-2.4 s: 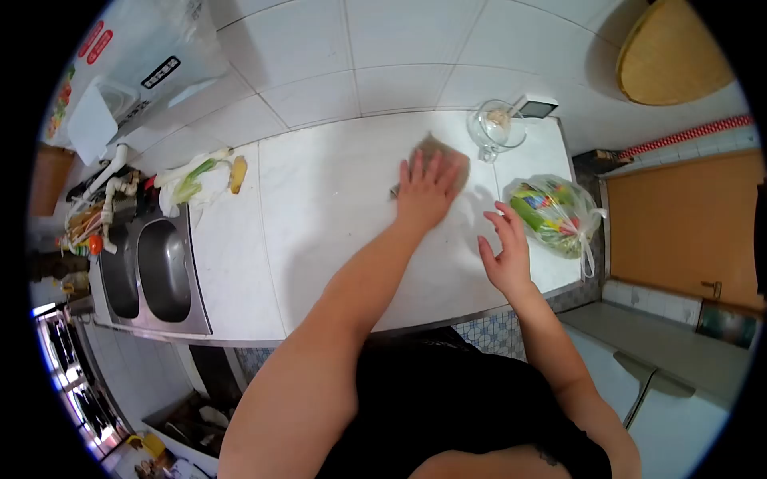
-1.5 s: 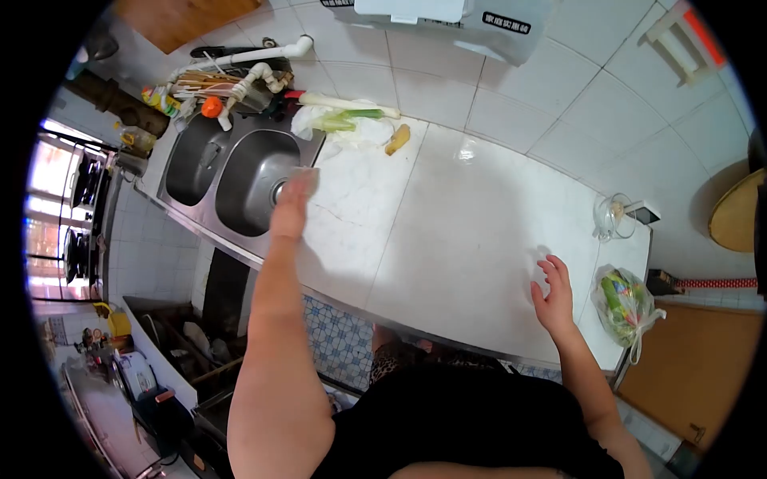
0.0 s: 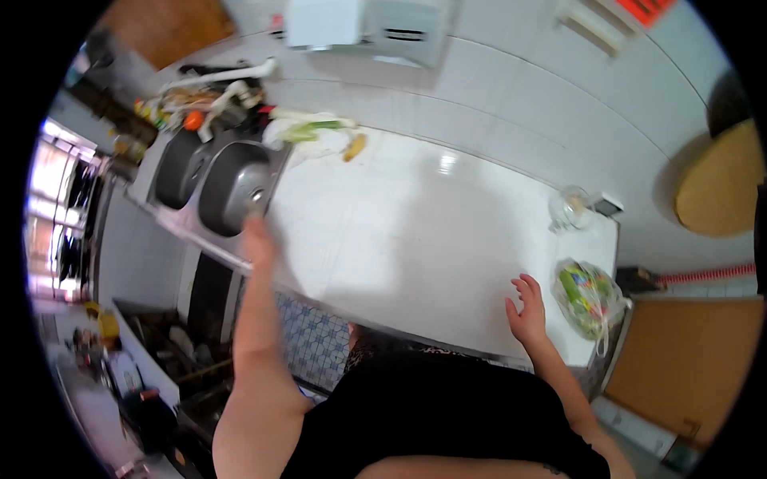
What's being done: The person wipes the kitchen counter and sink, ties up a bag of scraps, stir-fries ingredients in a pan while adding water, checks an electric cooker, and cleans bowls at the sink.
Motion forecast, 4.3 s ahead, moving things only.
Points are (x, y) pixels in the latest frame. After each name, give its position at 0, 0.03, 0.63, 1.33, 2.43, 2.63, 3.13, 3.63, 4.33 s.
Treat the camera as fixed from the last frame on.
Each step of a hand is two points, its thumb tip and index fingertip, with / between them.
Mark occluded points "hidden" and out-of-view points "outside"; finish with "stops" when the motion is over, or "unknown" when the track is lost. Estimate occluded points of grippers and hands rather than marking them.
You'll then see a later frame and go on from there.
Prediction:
gray-brown dishcloth: (255, 212) (266, 218) (262, 238) (278, 173) (258, 226) (242, 169) (250, 193) (272, 206) (248, 197)
left hand: (261, 222)/(262, 219) (271, 223)/(271, 216) (266, 258)/(263, 237) (276, 191)/(284, 177) (249, 217)/(256, 216) (244, 170)/(247, 165) (246, 186)/(253, 184) (271, 215)/(274, 217) (240, 203)/(248, 191)
right hand: (508, 301)/(514, 282) (506, 299)/(511, 279) (434, 281)/(434, 260) (286, 286)/(284, 265) (277, 214)/(275, 208) stops

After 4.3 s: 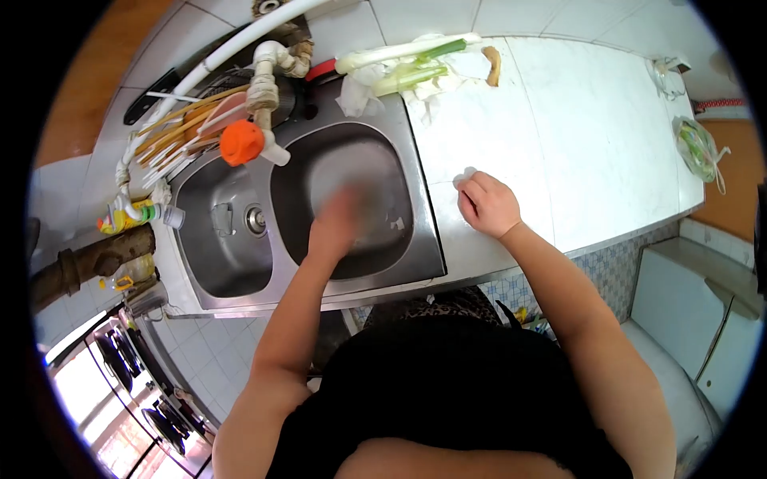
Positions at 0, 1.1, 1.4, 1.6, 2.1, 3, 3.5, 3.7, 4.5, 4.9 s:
gray-brown dishcloth: (363, 201) (220, 264) (236, 226) (255, 225) (224, 216) (251, 222) (251, 218) (261, 232) (261, 241) (241, 201)
left hand: (358, 215)/(358, 193) (221, 263)/(219, 251) (239, 235)/(236, 222) (247, 226)/(246, 215) (228, 222)/(229, 214) (245, 223)/(249, 217) (249, 221)/(256, 216) (261, 224)/(265, 217) (266, 249)/(263, 233) (230, 208)/(228, 203)
right hand: (465, 194)/(462, 187) (322, 251)/(320, 238) (296, 268)/(305, 257) (298, 269)/(304, 259) stops

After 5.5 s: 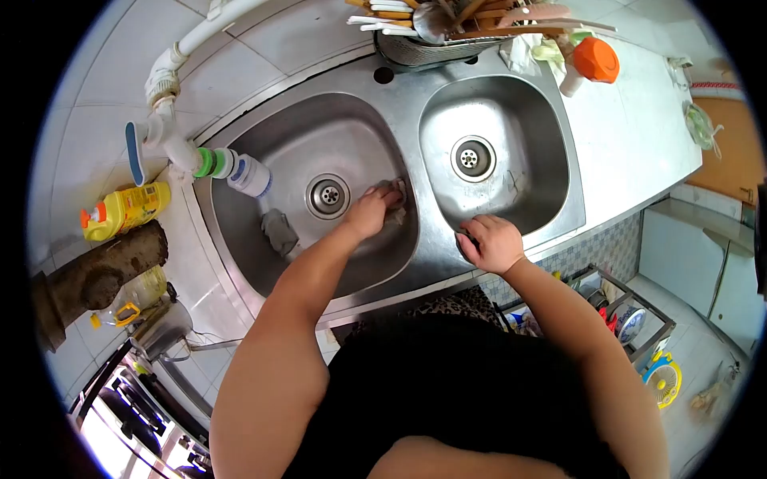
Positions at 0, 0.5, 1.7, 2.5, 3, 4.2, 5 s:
gray-brown dishcloth: (392, 201) (396, 239) (523, 191) (519, 182) (523, 176) (568, 196) (565, 168)
handful of pale food scraps: hidden hidden hidden hidden (525, 188) (571, 197) (548, 179)
left hand: (385, 213)/(399, 196) (394, 244)/(406, 221) (515, 193)/(516, 178) (514, 191)/(511, 161) (516, 182)/(518, 153) (573, 217)/(577, 187) (553, 182)/(569, 155)
right hand: (461, 237)/(466, 230) (462, 236)/(468, 229) (593, 190)/(587, 186) (593, 192)/(589, 187) (590, 193)/(587, 188) (594, 189)/(579, 173) (560, 162)/(552, 151)

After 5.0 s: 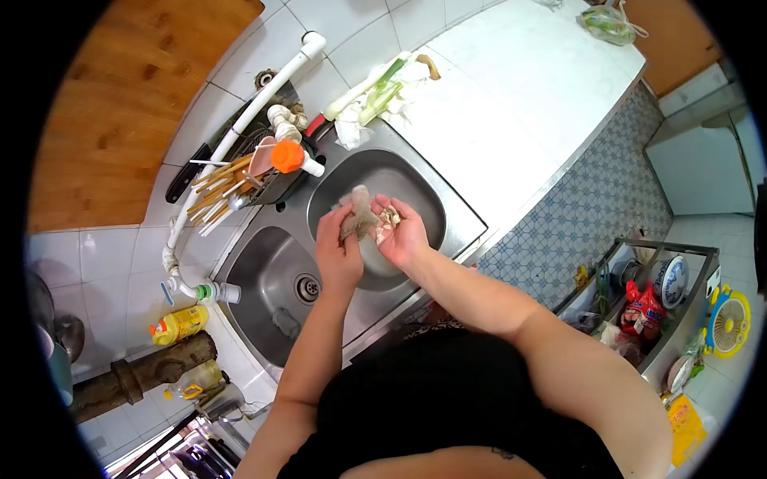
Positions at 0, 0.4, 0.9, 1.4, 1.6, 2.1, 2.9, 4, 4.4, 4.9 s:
gray-brown dishcloth: (357, 217) (343, 228) hidden hidden hidden hidden hidden hidden hidden hidden
handful of pale food scraps: (387, 222) (357, 252) (440, 209) (650, 126) (678, 130) (681, 89) (642, 30) hidden hidden hidden
left hand: (351, 233)/(351, 208) (333, 250)/(332, 235) (318, 306)/(301, 279) (567, 145)/(568, 125) (636, 108)/(640, 93) (628, 36)/(626, 29) (631, 25)/(629, 15) (621, 24)/(619, 23) (629, 12)/(626, 10) (625, 16)/(625, 18)
right hand: (393, 201)/(377, 199) (361, 212)/(346, 210) (442, 186)/(424, 186) (652, 109)/(645, 102) (680, 118)/(674, 110) (682, 80)/(676, 75) (635, 20)/(633, 21) (624, 28)/(620, 30) stops

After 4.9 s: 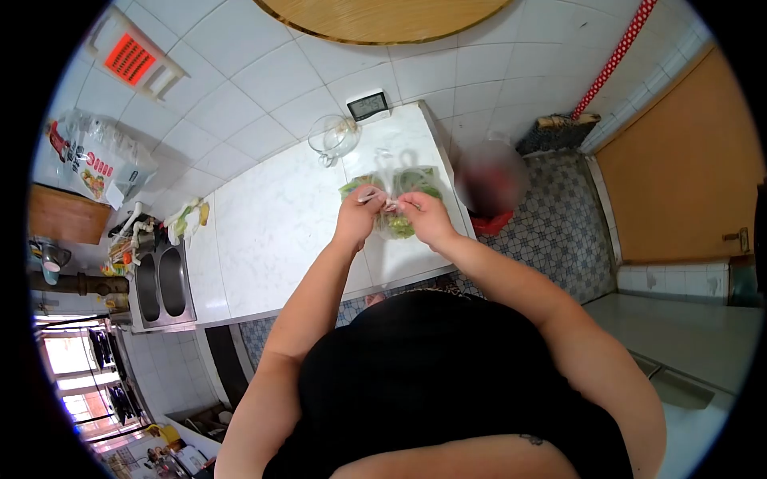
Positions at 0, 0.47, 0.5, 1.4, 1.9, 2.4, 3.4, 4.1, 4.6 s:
left hand: (384, 196)/(386, 198) (383, 193)/(387, 194) (383, 192)/(388, 193) (344, 170)/(345, 165) (374, 203)/(366, 181) (354, 171)/(364, 171) (387, 201)/(374, 193) (393, 200)/(373, 194) (388, 194)/(381, 184)
right hand: (398, 204)/(396, 203) (394, 200)/(392, 200) (393, 201)/(392, 202) (383, 189)/(383, 191) (388, 193)/(389, 192) (391, 197)/(390, 197) (394, 204)/(391, 197) (396, 202)/(392, 193) (406, 192)/(405, 198)

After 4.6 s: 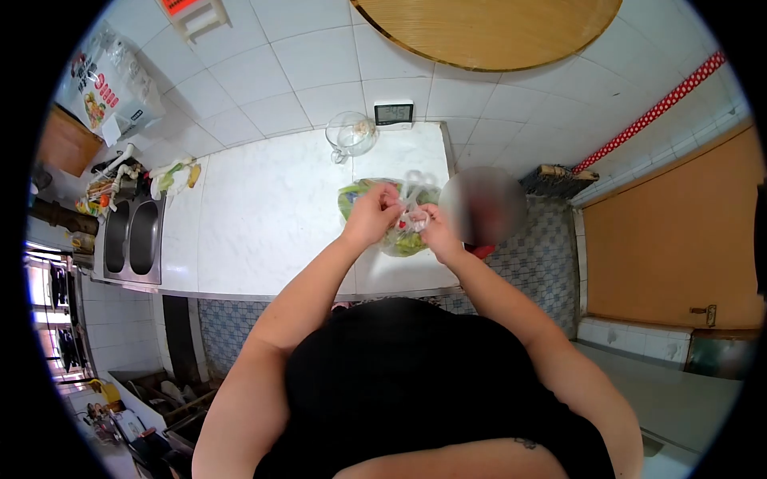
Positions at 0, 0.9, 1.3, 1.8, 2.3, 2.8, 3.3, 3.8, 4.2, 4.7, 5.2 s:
clear plastic bag of vegetable scraps: (391, 214) (388, 214) (390, 213) (391, 213) (393, 212) (404, 212) (402, 216) (403, 213) (406, 216) (395, 222) (380, 226)
left hand: (400, 208)/(395, 197) (396, 228)/(393, 223) (396, 226)/(394, 222) (400, 230)/(397, 222) (397, 221)/(395, 219) (386, 238)/(386, 205) (391, 234)/(398, 222) (388, 222)/(397, 207) (353, 207)/(350, 208) (339, 202)/(346, 197) (375, 204)/(377, 190)
right hand: (416, 210)/(412, 215) (405, 227)/(404, 222) (403, 226)/(403, 223) (412, 223)/(413, 215) (410, 219)/(414, 217) (414, 203)/(421, 205) (417, 234)/(418, 230) (430, 220)/(445, 222) (461, 211)/(461, 215) (365, 194)/(353, 199) (394, 157)/(353, 187)

